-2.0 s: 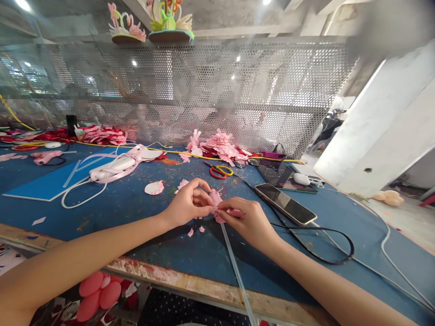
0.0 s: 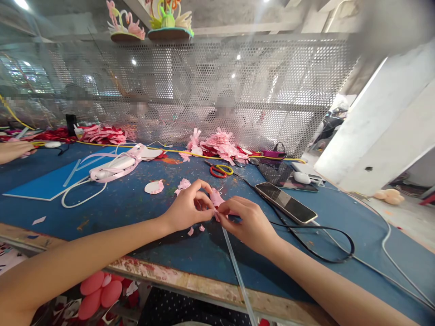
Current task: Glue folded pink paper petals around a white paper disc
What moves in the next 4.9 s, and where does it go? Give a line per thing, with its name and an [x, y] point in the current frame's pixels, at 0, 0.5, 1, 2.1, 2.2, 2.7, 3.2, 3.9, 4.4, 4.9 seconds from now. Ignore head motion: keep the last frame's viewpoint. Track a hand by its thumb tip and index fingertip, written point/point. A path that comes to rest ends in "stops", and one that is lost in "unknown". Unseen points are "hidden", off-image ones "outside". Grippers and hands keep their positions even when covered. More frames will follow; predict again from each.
pink paper petal: [216, 211] [215, 213] [216, 213] [215, 218] [216, 215] [221, 211] [208, 190] [211, 215] [211, 215] hidden
left hand: [217, 214]/[211, 196] [213, 218]/[213, 202] [211, 214]/[215, 204] [208, 217]/[215, 217] [211, 214]/[215, 209] [220, 215]/[229, 200] [209, 191]/[207, 191] [208, 202]/[215, 199] [201, 194]/[210, 198] [196, 183]/[200, 188]
right hand: [221, 212]/[221, 217] [221, 214]/[220, 219] [222, 215]/[221, 218] [219, 217]/[217, 223] [221, 213]/[219, 221] [225, 206]/[226, 212] [233, 195]/[239, 205] [301, 152]/[279, 169] [263, 168]/[242, 172] [248, 176]/[243, 175]

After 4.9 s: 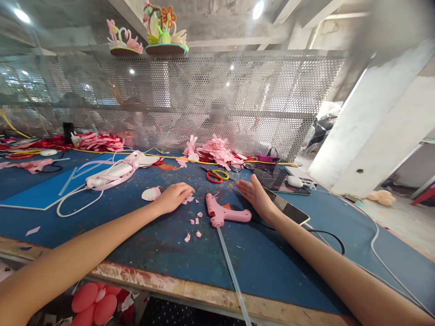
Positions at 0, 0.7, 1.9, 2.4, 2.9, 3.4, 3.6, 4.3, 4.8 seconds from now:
left hand: [192, 189]/[196, 194] [198, 197]/[205, 197] [203, 221]/[205, 220] [218, 284]/[214, 253] [218, 258]/[218, 258] [214, 264]/[203, 259] [208, 260]/[208, 255] [202, 214]/[201, 203] [195, 197]/[194, 189]

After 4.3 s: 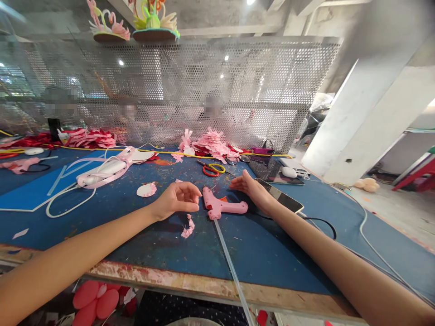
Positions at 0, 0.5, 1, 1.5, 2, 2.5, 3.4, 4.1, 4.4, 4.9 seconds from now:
pink hot glue gun: [217, 206] [217, 206] [217, 206] [217, 206] [217, 206] [215, 204] [225, 196] [219, 201] stops
pink paper petal: hidden hidden hidden hidden hidden hidden [184, 179] [191, 185] stops
left hand: [199, 208]/[198, 197] [191, 191]/[190, 183] [186, 179]/[186, 173] [174, 162]/[182, 171] [177, 182]/[178, 184] [174, 174]/[175, 177] [188, 178]/[184, 177] [195, 185]/[190, 185] stops
right hand: [235, 175]/[230, 178] [236, 174]/[230, 178] [237, 174]/[230, 178] [236, 174]/[230, 179] [231, 179]/[228, 180] [220, 199]/[222, 199] [220, 198]/[224, 200] [216, 203]/[226, 208] stops

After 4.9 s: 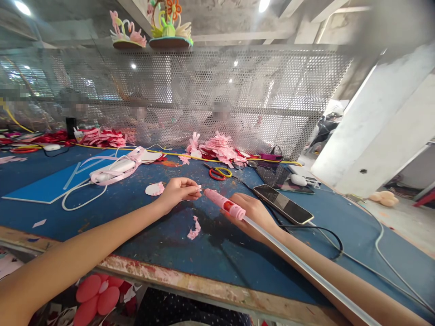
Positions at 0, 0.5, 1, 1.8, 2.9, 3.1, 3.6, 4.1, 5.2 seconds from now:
pink paper petal: [199, 188] [200, 189] [201, 189] [215, 207] [216, 207] [217, 208] [216, 209] [216, 214] [218, 210]
left hand: [203, 189]/[198, 189] [202, 190]/[199, 189] [205, 189]/[200, 189] [220, 208]/[214, 207] [215, 211]/[215, 203] [214, 211]/[217, 203] [214, 211]/[216, 202] [209, 215]/[218, 209] [219, 214]/[228, 196]
right hand: [224, 208]/[233, 214] [222, 211]/[222, 203] [231, 209]/[227, 204] [221, 207]/[217, 212] [221, 211]/[219, 215] [221, 211]/[218, 214] [221, 210]/[219, 215] [219, 214]/[220, 222] [224, 207]/[225, 216]

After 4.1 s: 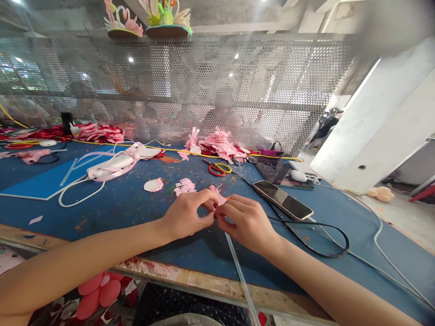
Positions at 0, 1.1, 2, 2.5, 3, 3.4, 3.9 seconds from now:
pink paper petal: [215, 210] [218, 207] [220, 201] [213, 205] hidden hidden hidden
left hand: [209, 211]/[218, 205] [219, 211]/[229, 192] [212, 201]/[220, 200] [210, 202]/[214, 207] [215, 211]/[217, 213] [210, 192]/[212, 197] [190, 180]/[190, 182]
right hand: [219, 210]/[220, 218] [225, 203]/[226, 212] [223, 202]/[235, 217] [225, 200]/[238, 214] [225, 202]/[237, 216] [224, 202]/[236, 215] [231, 194]/[232, 201]

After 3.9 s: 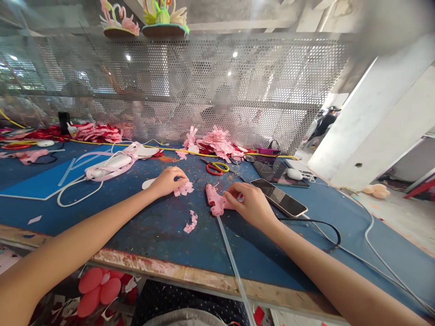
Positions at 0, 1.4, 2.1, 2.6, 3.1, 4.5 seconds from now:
pink hot glue gun: [218, 201] [225, 193] [221, 198] [221, 198] [220, 197] [216, 204]
pink paper petal: [185, 180] [186, 175] [196, 183] [196, 183] [196, 183] [211, 200]
left hand: [188, 179]/[188, 181] [187, 177]/[186, 171] [195, 182]/[187, 168] [195, 183]/[188, 169] [195, 182]/[187, 169] [210, 201]/[204, 182]
right hand: [226, 192]/[228, 199] [222, 196]/[227, 200] [217, 201]/[226, 207] [217, 201]/[226, 208] [221, 200]/[225, 205] [216, 200]/[213, 204]

